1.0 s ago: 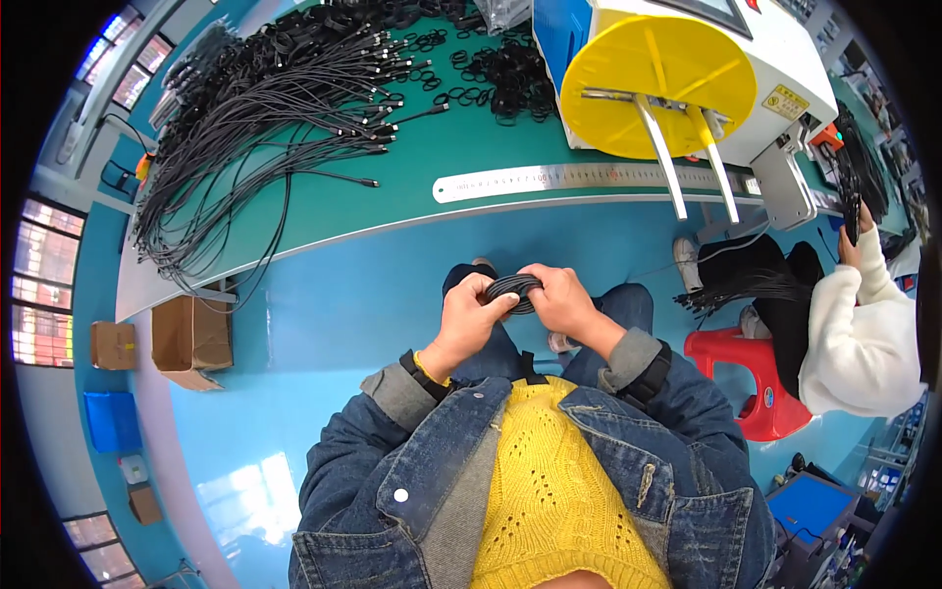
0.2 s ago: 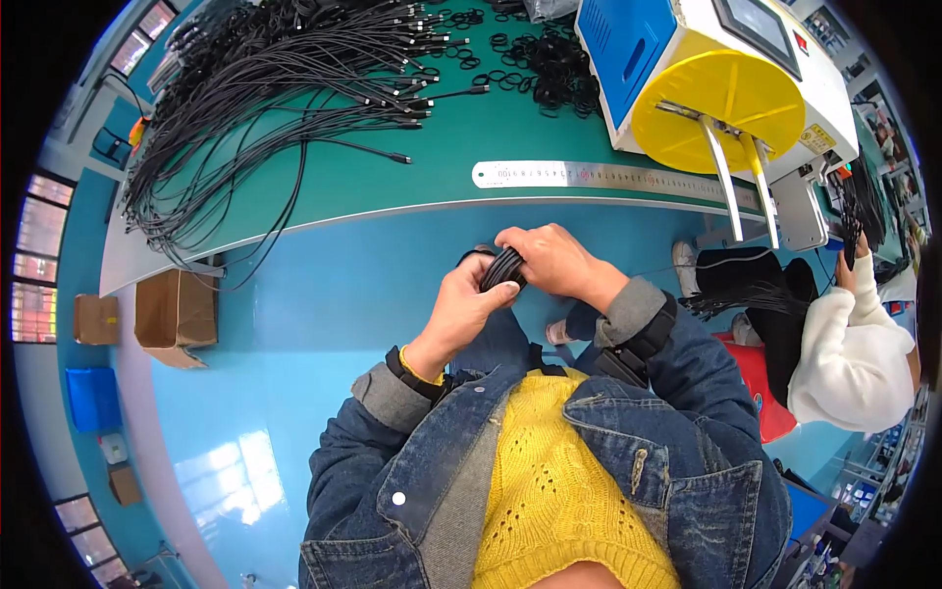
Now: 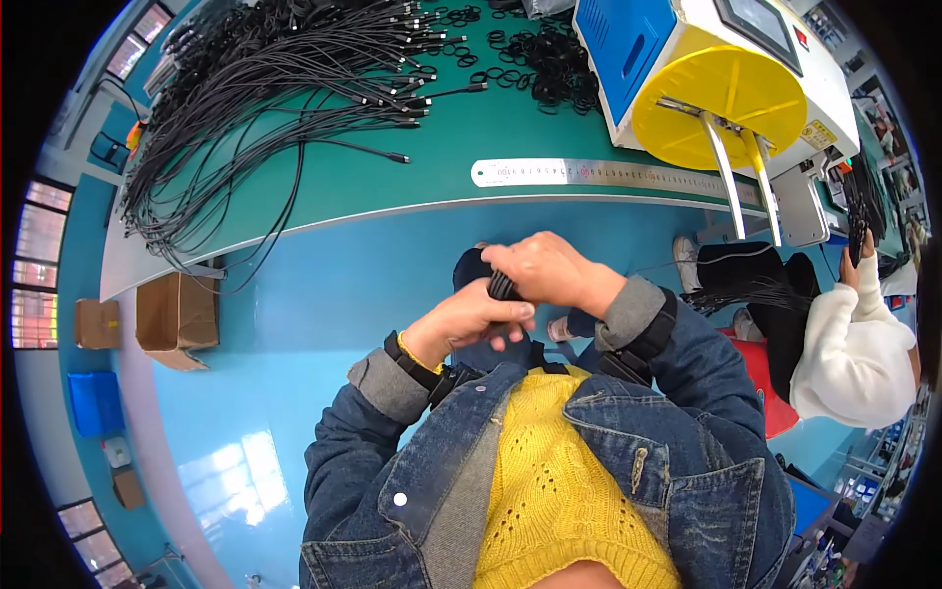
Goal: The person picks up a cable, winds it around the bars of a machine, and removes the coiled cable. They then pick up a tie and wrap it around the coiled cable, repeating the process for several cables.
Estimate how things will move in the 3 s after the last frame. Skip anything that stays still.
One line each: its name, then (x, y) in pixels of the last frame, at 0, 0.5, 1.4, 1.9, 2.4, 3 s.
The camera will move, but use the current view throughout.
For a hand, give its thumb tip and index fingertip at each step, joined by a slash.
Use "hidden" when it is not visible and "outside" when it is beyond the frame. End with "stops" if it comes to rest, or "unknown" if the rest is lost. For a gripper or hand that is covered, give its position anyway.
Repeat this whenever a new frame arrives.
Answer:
coiled black cable: (502, 286) (447, 237) (511, 235) (544, 255) (542, 259) (564, 264)
small black elastic tie: hidden hidden (549, 234) (585, 246) hidden hidden
left hand: (530, 303)/(524, 306) (483, 241)/(479, 248) (530, 232)/(530, 234) (568, 279)/(558, 282) (575, 296)/(571, 265) (578, 300)/(574, 274)
right hand: (511, 281)/(497, 263) (522, 166)/(516, 154) (555, 226)/(551, 241) (584, 270)/(571, 243) (578, 276)/(564, 259) (539, 280)/(569, 252)

